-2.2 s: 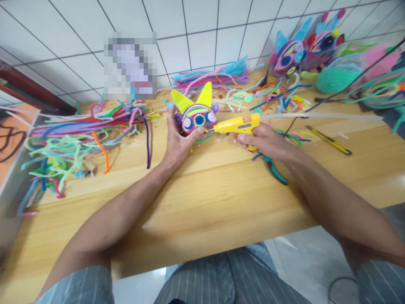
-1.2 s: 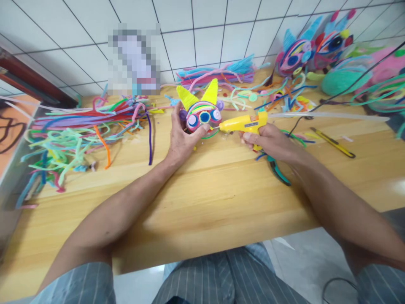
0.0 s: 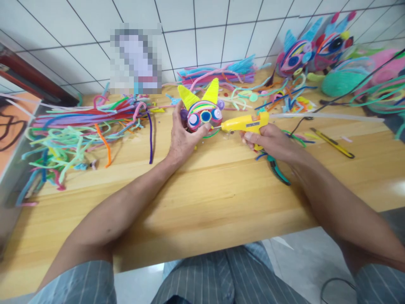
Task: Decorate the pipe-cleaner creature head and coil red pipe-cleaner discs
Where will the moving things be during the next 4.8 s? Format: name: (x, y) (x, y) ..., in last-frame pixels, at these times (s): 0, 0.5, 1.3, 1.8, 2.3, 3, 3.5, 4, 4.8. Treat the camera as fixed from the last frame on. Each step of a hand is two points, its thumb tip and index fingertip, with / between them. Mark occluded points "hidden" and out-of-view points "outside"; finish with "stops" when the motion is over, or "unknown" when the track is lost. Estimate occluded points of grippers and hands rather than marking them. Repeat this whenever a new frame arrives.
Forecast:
right hand: (241, 136)/(247, 143) (240, 136)/(246, 143) (239, 135)/(244, 142) (240, 133)/(241, 139) (242, 133)/(244, 141) (233, 139)/(242, 149) stops

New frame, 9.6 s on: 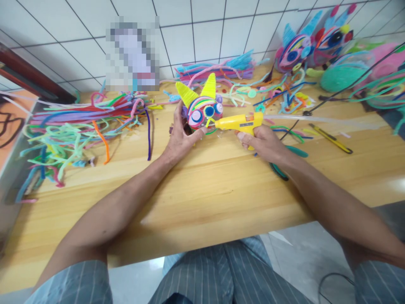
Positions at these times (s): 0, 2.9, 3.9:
yellow hot glue gun: (243, 122) (365, 117) (365, 117)
green-handled pliers: (271, 162) (271, 162) (283, 149)
right hand: (233, 136)/(246, 145) (333, 143)/(337, 143) (283, 160)/(282, 139)

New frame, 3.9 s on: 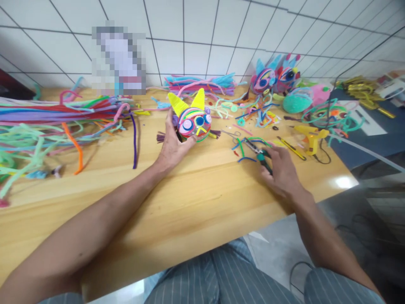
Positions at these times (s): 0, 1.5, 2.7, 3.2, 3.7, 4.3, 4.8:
green-handled pliers: (261, 156) (221, 144) (229, 144) stops
right hand: (260, 166)/(259, 148) (222, 152)/(218, 144) (228, 150)/(226, 145) stops

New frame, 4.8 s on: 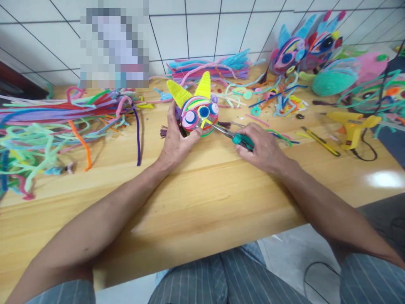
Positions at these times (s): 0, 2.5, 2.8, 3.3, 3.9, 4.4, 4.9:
green-handled pliers: (238, 139) (241, 161) (237, 163) stops
right hand: (237, 146)/(234, 138) (243, 163)/(238, 154) (225, 126)/(230, 119) (206, 121)/(212, 108) (207, 121)/(212, 108) (211, 132)/(219, 136) (318, 91)/(319, 105)

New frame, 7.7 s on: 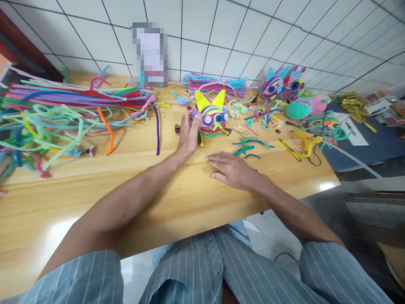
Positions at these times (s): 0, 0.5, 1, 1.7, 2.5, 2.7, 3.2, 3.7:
green-handled pliers: (243, 149) (243, 149) (248, 159) (268, 150) (274, 137) (278, 140) (272, 145) (272, 145)
left hand: (197, 113)/(198, 111) (194, 113)/(192, 108) (225, 150)/(222, 143) (231, 147)/(229, 153) (241, 158)/(246, 148) (240, 164)/(242, 162) (213, 205)/(220, 197) (215, 209)/(223, 205)
right hand: (209, 172)/(206, 161) (216, 180)/(211, 160) (238, 160)/(235, 153) (255, 152)/(249, 146) (263, 138)/(260, 132) (273, 148)/(273, 136) (209, 211)/(205, 179) (220, 205)/(216, 176)

